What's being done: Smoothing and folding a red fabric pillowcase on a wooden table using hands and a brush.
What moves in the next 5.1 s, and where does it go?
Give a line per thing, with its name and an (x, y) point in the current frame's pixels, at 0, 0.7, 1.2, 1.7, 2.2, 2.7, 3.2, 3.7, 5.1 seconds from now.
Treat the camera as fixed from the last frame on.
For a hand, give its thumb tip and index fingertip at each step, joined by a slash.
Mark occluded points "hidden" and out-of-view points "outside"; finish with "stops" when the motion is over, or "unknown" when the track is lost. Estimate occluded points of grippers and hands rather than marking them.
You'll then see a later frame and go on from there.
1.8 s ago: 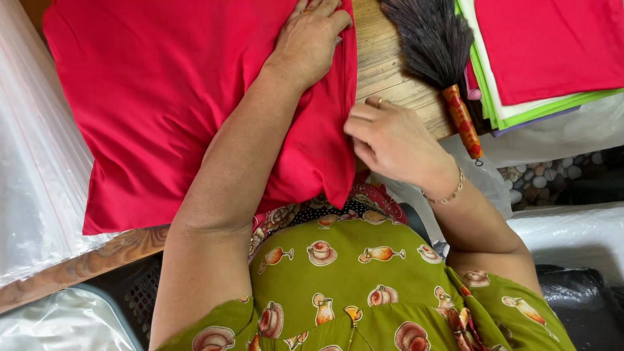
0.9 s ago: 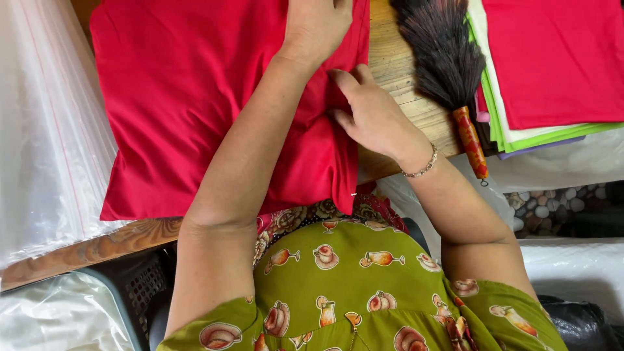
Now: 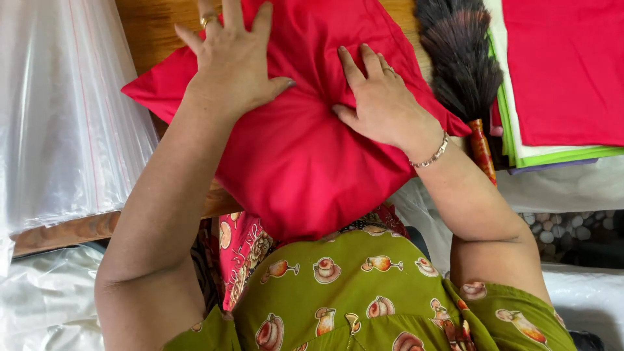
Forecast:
red pillow: (297, 93) (324, 84) (321, 87) (327, 76) (305, 64) (313, 81) (298, 96) (310, 98) (315, 85)
left hand: (298, 82)/(262, 11) (316, 131)/(296, 88) (314, 149)/(296, 116) (325, 159)/(316, 136) (304, 162)/(305, 123) (306, 105)/(295, 73) (303, 111)/(283, 84) (302, 80)/(295, 47) (293, 62)/(272, 26)
right hand: (335, 106)/(343, 49) (352, 126)/(357, 80) (318, 174)/(324, 115) (366, 143)/(370, 130) (344, 152)/(346, 141) (360, 111)/(353, 84) (353, 94)/(366, 100) (331, 49)/(325, 32) (316, 48)/(317, 25)

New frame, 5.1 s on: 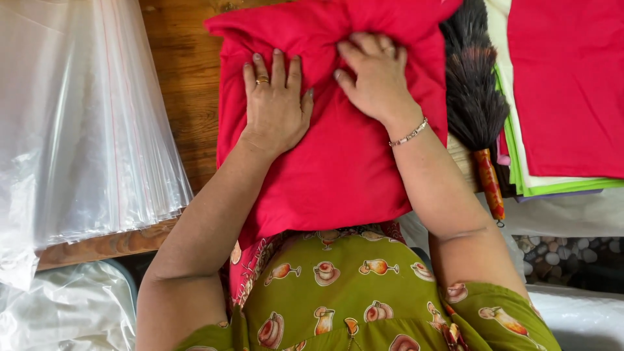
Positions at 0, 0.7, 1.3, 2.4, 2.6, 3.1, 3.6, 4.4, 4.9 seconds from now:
red pillow: (331, 112) (329, 116) (326, 117) (328, 112) (328, 108) (329, 110) (334, 113) (333, 102) (319, 108)
left hand: (312, 91)/(294, 57) (328, 103)/(297, 49) (328, 105)/(303, 52) (282, 84)/(268, 54) (292, 79)/(273, 54) (288, 91)/(277, 50) (311, 112)/(301, 90) (312, 171)/(304, 144) (318, 180)/(304, 171)
right hand: (334, 79)/(335, 57) (335, 73)/(344, 53) (334, 81)/(349, 66) (321, 69)/(329, 58) (299, 73)/(308, 38) (326, 110)/(325, 85) (326, 157)/(325, 139) (367, 173)/(365, 151) (376, 187)/(375, 168)

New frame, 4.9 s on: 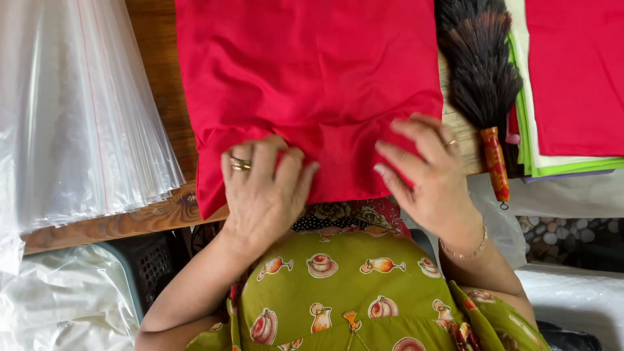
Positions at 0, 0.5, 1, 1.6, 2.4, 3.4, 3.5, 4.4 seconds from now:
red pillow: (312, 83) (310, 69) (304, 71) (312, 70) (320, 74) (316, 79) (322, 83) (332, 116)
left hand: (312, 162)/(297, 153) (307, 169)/(298, 147) (309, 157)/(299, 135) (316, 154)/(310, 119) (313, 166)/(315, 144) (323, 144)/(313, 101) (319, 147)/(304, 92) (332, 140)/(332, 89)
right hand: (375, 168)/(373, 149) (361, 149)/(367, 140) (365, 158)/(367, 145) (348, 149)/(348, 137) (336, 146)/(331, 128) (328, 113)/(328, 95) (322, 129)/(330, 106) (364, 84)/(363, 39)

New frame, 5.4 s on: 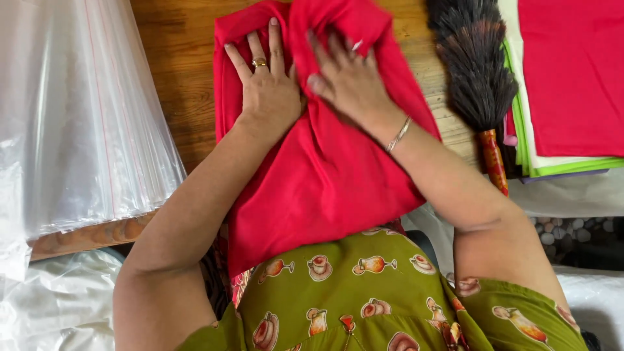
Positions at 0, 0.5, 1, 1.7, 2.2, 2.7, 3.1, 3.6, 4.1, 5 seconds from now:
red pillow: (322, 127) (329, 122) (339, 112) (332, 101) (336, 109) (344, 97) (354, 90) (351, 83) (350, 79) (336, 75)
left hand: (304, 87)/(299, 38) (301, 79)/(289, 43) (346, 94)/(319, 40) (302, 63)/(272, 44) (307, 73)/(303, 32) (312, 146)/(292, 132) (295, 163)/(299, 145) (362, 181)/(359, 151) (351, 186)/(341, 150) (323, 149)/(326, 121)
right hand: (308, 85)/(309, 43) (321, 68)/(324, 26) unknown

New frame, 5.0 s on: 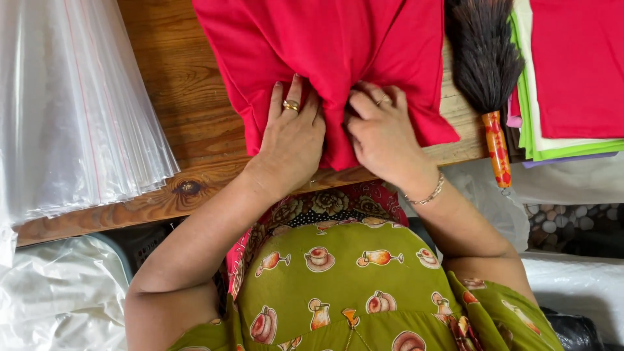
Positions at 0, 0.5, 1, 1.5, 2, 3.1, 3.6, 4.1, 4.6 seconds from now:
red pillow: (331, 54) (324, 64) (320, 67) (319, 68) (317, 56) (323, 68) (318, 101) (324, 89) (325, 92)
left hand: (318, 133)/(321, 103) (336, 138)/(338, 110) (348, 144)/(340, 97) (363, 166)/(345, 115) (333, 149)/(322, 101) (297, 110)/(270, 61) (285, 84)/(256, 63) (298, 42)/outside (297, 44)/outside
right hand: (354, 128)/(352, 117) (368, 127)/(367, 108) (364, 116)/(365, 101) (359, 116)/(363, 103) (355, 123)/(357, 105) (332, 85)/(339, 48) (336, 57)/(335, 31) (360, 8)/outside outside

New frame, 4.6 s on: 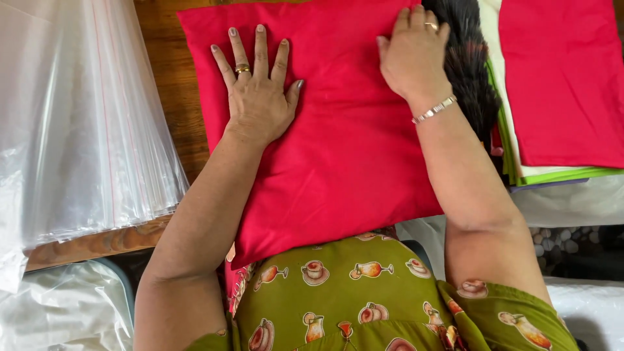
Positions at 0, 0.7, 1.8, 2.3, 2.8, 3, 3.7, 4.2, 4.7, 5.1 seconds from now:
red pillow: (327, 122) (320, 120) (340, 110) (330, 109) (333, 129) (337, 131) (347, 140) (332, 125) (336, 125) (331, 126)
black feather duster with orange handle: (472, 93) (375, 78) (354, 69) (413, 86) (421, 101) (401, 105) (437, 97) (462, 98) (470, 95) (446, 92)
left hand: (303, 81)/(285, 38) (322, 95)/(294, 56) (337, 129)/(320, 90) (337, 122)/(303, 79) (356, 132)/(316, 129) (332, 135)/(301, 91) (326, 103)/(292, 86) (302, 92)/(258, 57) (337, 134)/(320, 77) (337, 131)/(312, 80)
right hand: (381, 37)/(405, 13) (405, 115)/(393, 86) (378, 84)/(360, 68) (424, 100)/(418, 70) (441, 127)/(431, 104) (431, 126)/(420, 106) (451, 109)/(444, 77) (463, 133)/(465, 97) (474, 124)/(470, 89) (461, 115)/(453, 83)

